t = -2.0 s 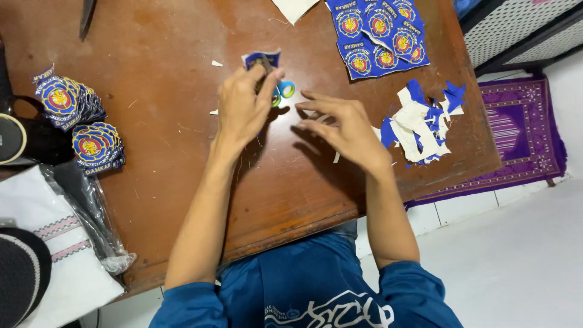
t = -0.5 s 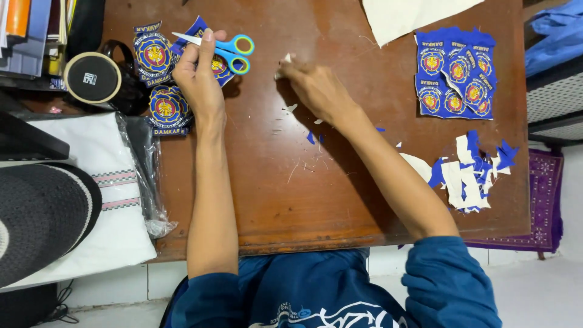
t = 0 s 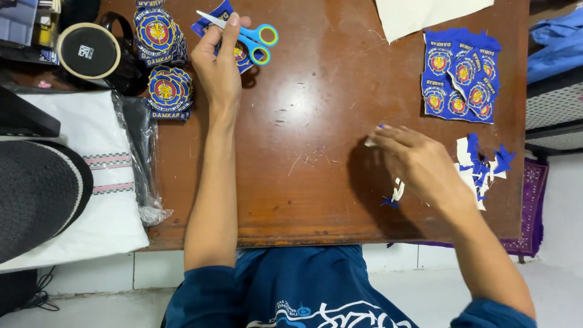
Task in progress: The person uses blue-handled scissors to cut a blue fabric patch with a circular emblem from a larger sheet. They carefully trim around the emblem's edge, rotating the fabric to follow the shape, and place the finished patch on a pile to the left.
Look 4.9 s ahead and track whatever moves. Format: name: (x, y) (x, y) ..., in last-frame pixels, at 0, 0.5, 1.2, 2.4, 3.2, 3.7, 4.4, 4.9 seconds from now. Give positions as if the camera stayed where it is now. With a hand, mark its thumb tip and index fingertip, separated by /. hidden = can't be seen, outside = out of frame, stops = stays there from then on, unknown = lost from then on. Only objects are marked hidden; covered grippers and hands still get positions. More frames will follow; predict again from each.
blue-handled scissors: (244, 36) (250, 35) (272, 41) (291, 50) (296, 52) (332, 74) (409, 92) (397, 85)
blue emblem patch: (228, 38) (232, 39) (256, 43) (277, 49) (282, 51) (318, 69) (383, 84) (366, 68)
square white fabric scrap: (374, 139) (352, 144) (362, 166) (379, 127) (430, 153) (472, 137) (459, 140) (459, 140)
curved white fabric scrap: (424, 171) (424, 171) (424, 171) (424, 171) (450, 165) (431, 158) stops
thin white fabric strip: (398, 190) hidden hidden (378, 159) (395, 158) (406, 157) stops
left hand: (232, 16)/(249, 21) (242, 17)/(255, 21) (266, 24)/(275, 35) (290, 34)/(295, 45) (294, 37)/(297, 51) (339, 61)/(340, 66) (408, 86)/(403, 84) (387, 65)/(370, 47)
right hand: (387, 152)/(371, 137) (351, 163)/(343, 153) (367, 183)/(361, 177) (385, 141)/(376, 135) (431, 165)/(429, 165) (471, 149)/(478, 138) (403, 106)/(413, 104) (386, 102)/(392, 108)

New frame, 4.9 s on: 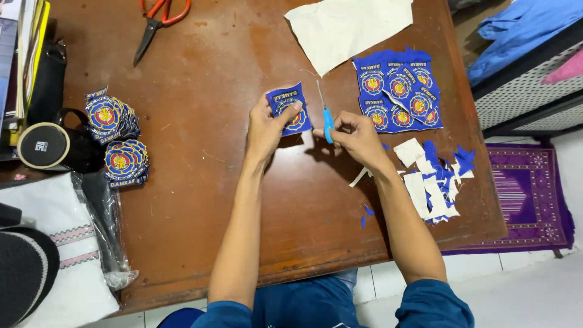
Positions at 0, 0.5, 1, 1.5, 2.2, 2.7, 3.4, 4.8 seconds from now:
blue-handled scissors: (326, 117) (334, 128) (322, 135) (311, 141) (314, 139) stops
blue emblem patch: (289, 109) (277, 113) (272, 99) (270, 98) (284, 105) (287, 105) (287, 105) (282, 101)
left hand: (304, 105)/(290, 90) (288, 104)/(284, 97) (283, 102)/(271, 102) (289, 101)/(277, 101) (304, 112)/(292, 108) (306, 110)/(294, 105) (304, 111)/(291, 105) (303, 110)/(297, 106)
right hand: (320, 134)/(328, 137) (324, 144)/(336, 140) (316, 156)/(325, 150) (306, 158)/(310, 153) (305, 158)/(308, 150) (307, 158)/(309, 154) (307, 158)/(313, 161) (308, 159)/(316, 161)

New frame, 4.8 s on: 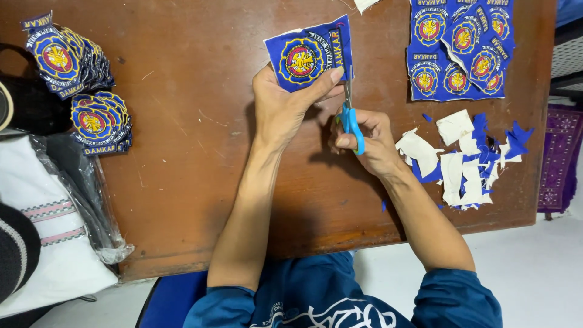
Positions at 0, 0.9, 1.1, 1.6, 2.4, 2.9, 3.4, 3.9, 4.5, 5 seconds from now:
blue emblem patch: (310, 57) (312, 59) (312, 59) (312, 60) (307, 64) (308, 67) (306, 67) (307, 69) (309, 70) (308, 77)
left hand: (339, 74)/(330, 65) (342, 79)/(330, 64) (341, 76)/(331, 65) (340, 78)/(329, 66) (334, 76)/(323, 65) (334, 81)/(320, 72) (334, 81)/(320, 70) (334, 83)/(320, 71) (336, 85)/(321, 77) (335, 79)/(323, 81)

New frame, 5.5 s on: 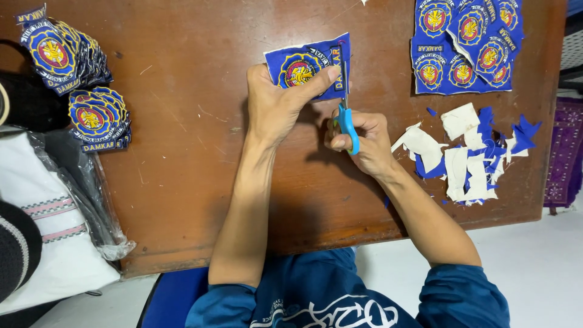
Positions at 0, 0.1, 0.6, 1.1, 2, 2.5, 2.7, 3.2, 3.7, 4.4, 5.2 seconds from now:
blue emblem patch: (308, 70) (311, 71) (312, 72) (312, 73) (309, 77) (312, 78) (311, 78) (311, 79) (312, 81) (314, 83) (315, 85)
left hand: (336, 72)/(327, 73) (338, 74)/(330, 73) (339, 75)/(329, 78) (339, 76)/(330, 76) (336, 72)/(305, 93) (337, 73)/(306, 95) (337, 73)/(301, 95) (339, 74)/(308, 93) (336, 73)/(320, 84) (339, 74)/(321, 91) (340, 74)/(332, 80)

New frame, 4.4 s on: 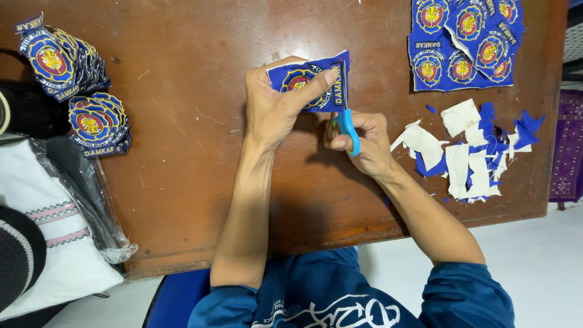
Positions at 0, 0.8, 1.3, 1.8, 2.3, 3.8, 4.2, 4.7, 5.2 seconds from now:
blue-handled scissors: (345, 112) (346, 113) (348, 113) (349, 113) (350, 113) (350, 113) (351, 113) (351, 113) (362, 101)
blue emblem patch: (309, 84) (311, 86) (313, 87) (315, 89) (315, 90) (318, 93) (319, 94) (317, 96) (305, 87)
left hand: (334, 74)/(316, 91) (335, 74)/(327, 80) (336, 76)/(324, 88) (340, 77)/(331, 85) (341, 79)/(334, 82) (343, 78)/(338, 76) (344, 84)/(338, 74) (344, 88)/(337, 77) (328, 64)/(325, 67)
right hand: (332, 143)/(339, 146) (334, 143)/(341, 146) (337, 143)/(340, 145) (338, 144)/(341, 144) (337, 143)/(342, 144) (337, 143)/(342, 143) (330, 140)/(338, 146) (332, 140)/(339, 144) (347, 125)/(352, 136)

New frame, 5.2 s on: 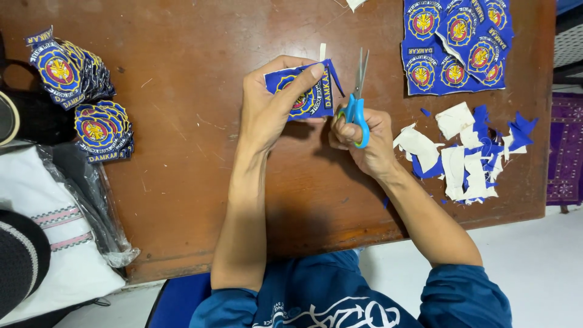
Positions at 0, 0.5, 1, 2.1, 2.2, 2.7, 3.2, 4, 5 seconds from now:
blue-handled scissors: (356, 104) (350, 103) (334, 120) (336, 117) stops
blue emblem patch: (300, 91) (290, 49) (294, 47) (300, 52) (300, 52) (298, 52) (298, 54) (302, 58) (305, 59)
left hand: (321, 69)/(319, 72) (310, 74)/(292, 48) (315, 81)/(301, 51) (320, 83)/(308, 59) (320, 83)/(309, 58) (319, 83)/(308, 59) (319, 85)/(309, 60) (323, 90)/(311, 64) (324, 91)/(314, 67)
right hand: (342, 127)/(348, 139) (330, 123)/(334, 133) (322, 149)/(326, 150) (325, 144)/(334, 149) (328, 145)/(333, 148) (327, 146)/(335, 150) (324, 147)/(334, 152) (326, 149)/(334, 152) (324, 144)/(335, 150)

